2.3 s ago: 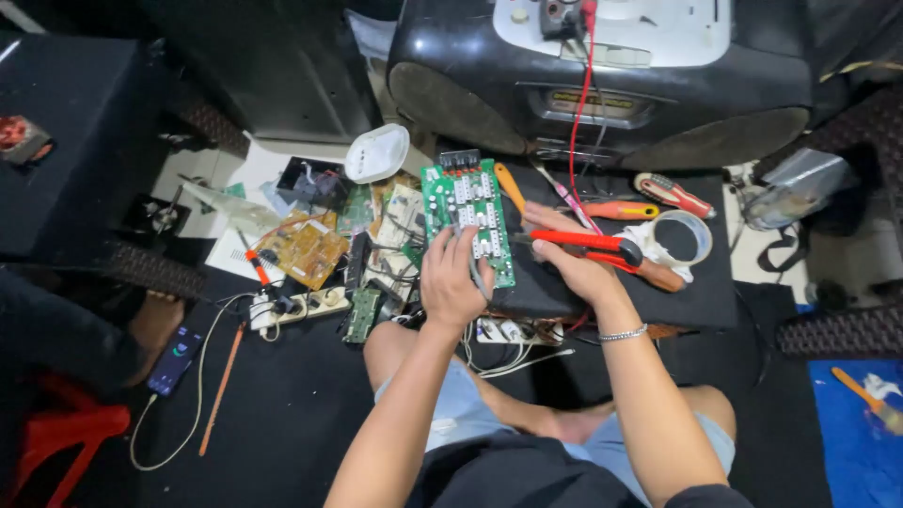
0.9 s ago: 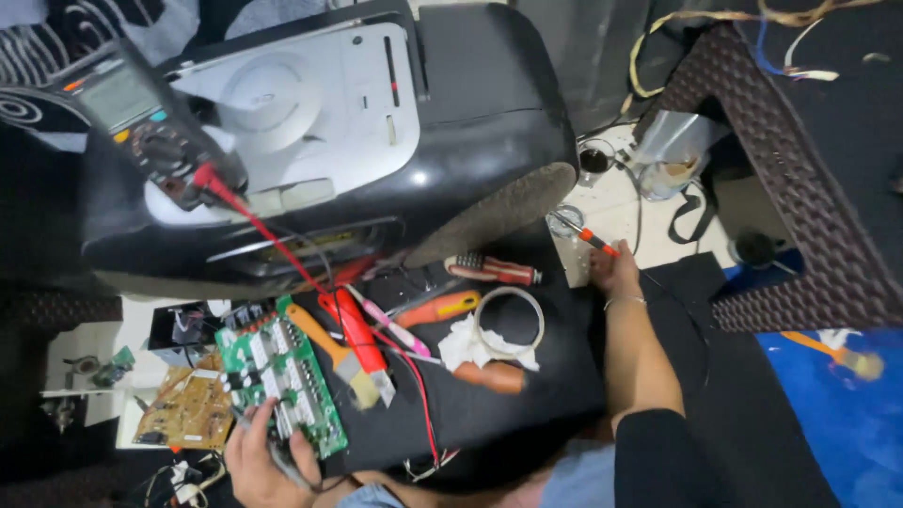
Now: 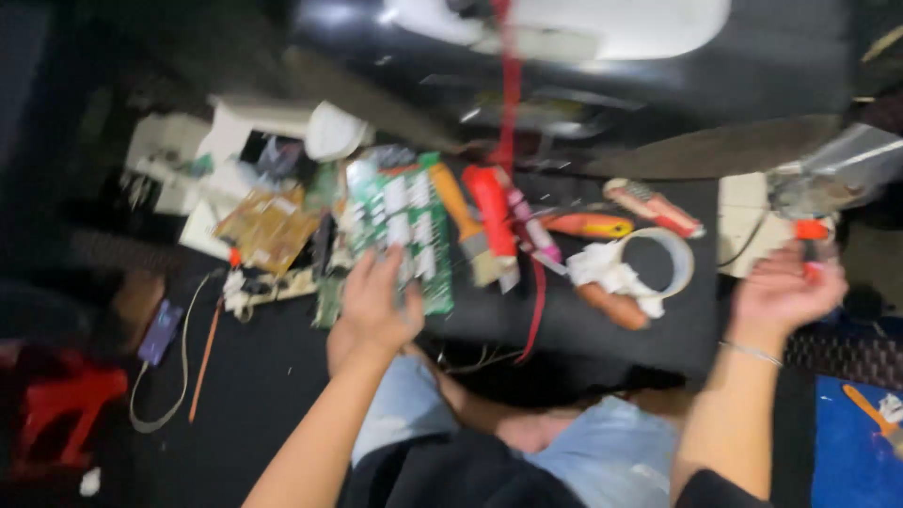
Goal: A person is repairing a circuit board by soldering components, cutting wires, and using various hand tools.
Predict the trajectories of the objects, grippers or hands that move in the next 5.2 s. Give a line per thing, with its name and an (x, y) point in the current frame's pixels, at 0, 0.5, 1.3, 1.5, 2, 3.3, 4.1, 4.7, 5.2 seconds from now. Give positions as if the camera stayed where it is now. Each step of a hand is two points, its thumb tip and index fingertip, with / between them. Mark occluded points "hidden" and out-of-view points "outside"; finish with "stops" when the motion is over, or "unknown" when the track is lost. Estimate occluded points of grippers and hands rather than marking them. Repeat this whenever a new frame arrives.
orange-handled soldering iron: (811, 237) (611, 293) (551, 263) (547, 265) (543, 268) (552, 275) (655, 377) (686, 378) (538, 361)
green circuit board with white connectors: (398, 229) (388, 237) (389, 237) (390, 238) (390, 240) (395, 244) (378, 260) (411, 253) (410, 238)
grey metal tweezers: (402, 286) (396, 291) (397, 294) (398, 293) (400, 295) (401, 304) (405, 304) (467, 226) (467, 226)
left hand: (410, 285)/(396, 249) (402, 282)/(392, 250) (402, 289)/(394, 260) (402, 290)/(395, 262) (404, 292)/(397, 264) (405, 295)/(396, 265) (407, 277)/(383, 233) (436, 232)/(417, 177) (416, 324)/(391, 264)
right hand: (835, 265)/(813, 243) (647, 309)/(639, 287) (580, 254)/(571, 245) (574, 256)/(568, 245) (568, 257)/(562, 249) (580, 276)/(575, 263) (649, 420)/(674, 383) (669, 407)/(693, 384) (505, 403)/(527, 369)

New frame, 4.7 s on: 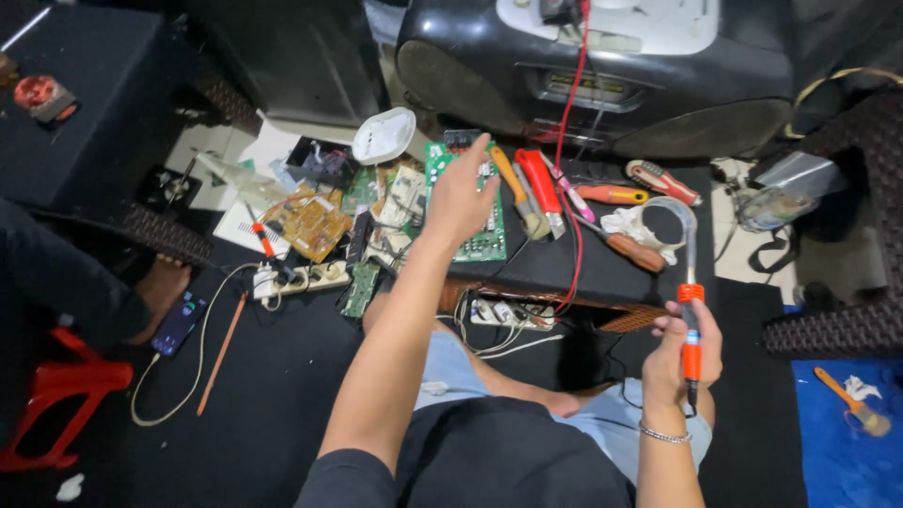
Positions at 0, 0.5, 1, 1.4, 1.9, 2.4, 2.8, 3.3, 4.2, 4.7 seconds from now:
orange-handled soldering iron: (691, 294) (582, 273) (540, 243) (607, 251) (677, 217) (694, 219) (693, 216) (688, 217) (610, 192) (582, 217)
small coil of solder wire: hidden hidden hidden hidden hidden hidden hidden (571, 153) (566, 215) (512, 248)
left hand: (493, 184)/(485, 139) (467, 267)/(450, 215) (466, 262)/(446, 219) (471, 259)/(442, 209) (475, 238)/(457, 215) (602, 199)/(607, 183) (599, 179)/(587, 173) (574, 175)/(577, 170) (557, 225)/(567, 212) (508, 231)/(528, 232)
right hand: (680, 316)/(696, 301) (554, 310)/(572, 282) (515, 287)/(526, 254) (566, 290)/(590, 258) (627, 239)/(663, 219) (640, 235)/(683, 220) (640, 235)/(679, 220) (641, 235)/(677, 218) (562, 230)/(597, 198) (548, 259)/(575, 227)

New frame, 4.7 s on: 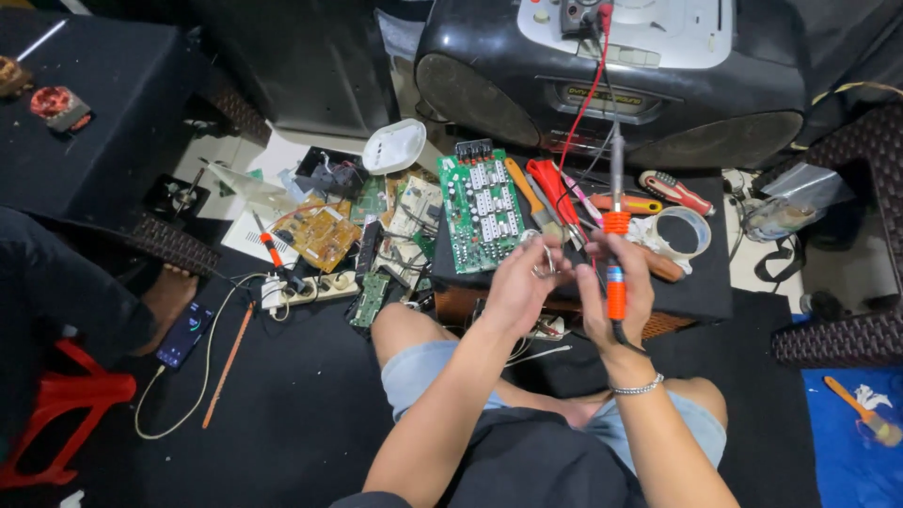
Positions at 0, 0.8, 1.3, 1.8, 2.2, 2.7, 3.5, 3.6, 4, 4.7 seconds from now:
orange-handled soldering iron: (615, 223) (596, 229) (582, 233) (595, 232) (583, 301) (564, 302) (560, 302) (559, 302) (555, 304) (553, 305)
small coil of solder wire: (539, 254) (538, 250) (522, 250) (486, 260) (491, 281) (496, 283) stops
left hand: (536, 237)/(556, 239) (533, 235)/(552, 243) (527, 239)/(541, 248) (503, 264)/(490, 277) (504, 269)/(495, 282) (507, 276)/(500, 284) stops
right hand: (581, 264)/(609, 233) (569, 264)/(587, 239) (564, 259)/(571, 241) (565, 266)/(580, 243) (595, 326)/(593, 304) (577, 324)/(572, 306) (571, 325)/(566, 306) (570, 325)/(566, 307) (559, 328)/(556, 309) (556, 331)/(554, 309)

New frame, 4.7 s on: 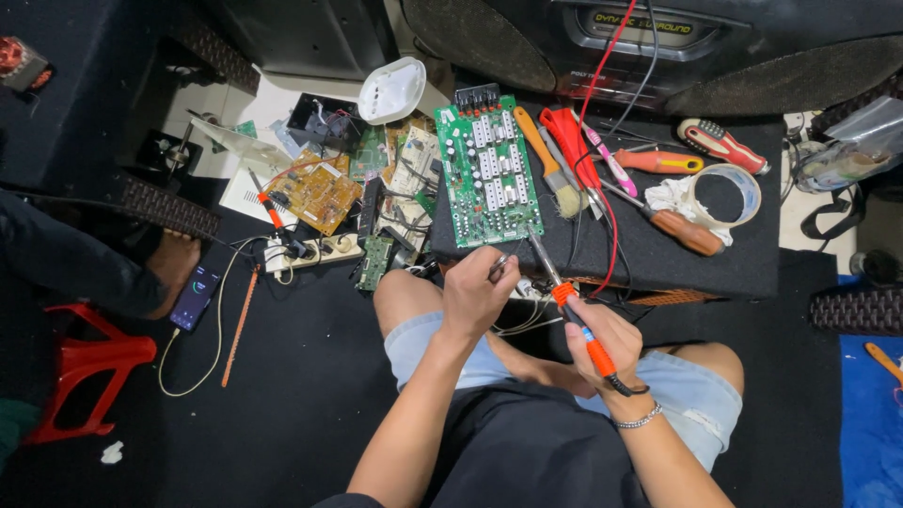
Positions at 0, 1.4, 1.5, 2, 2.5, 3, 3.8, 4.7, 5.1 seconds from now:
small coil of solder wire: (501, 264) (500, 264) (501, 263) (496, 264) (498, 261) (499, 259) (500, 254) (498, 224) (501, 226)
left hand: (512, 257)/(501, 277) (512, 256)/(501, 276) (511, 256)/(499, 276) (506, 256)/(496, 277) (507, 255)/(500, 275) (510, 253)/(501, 271) (510, 252)/(502, 268) (503, 210)/(498, 210) (505, 210)/(500, 213)

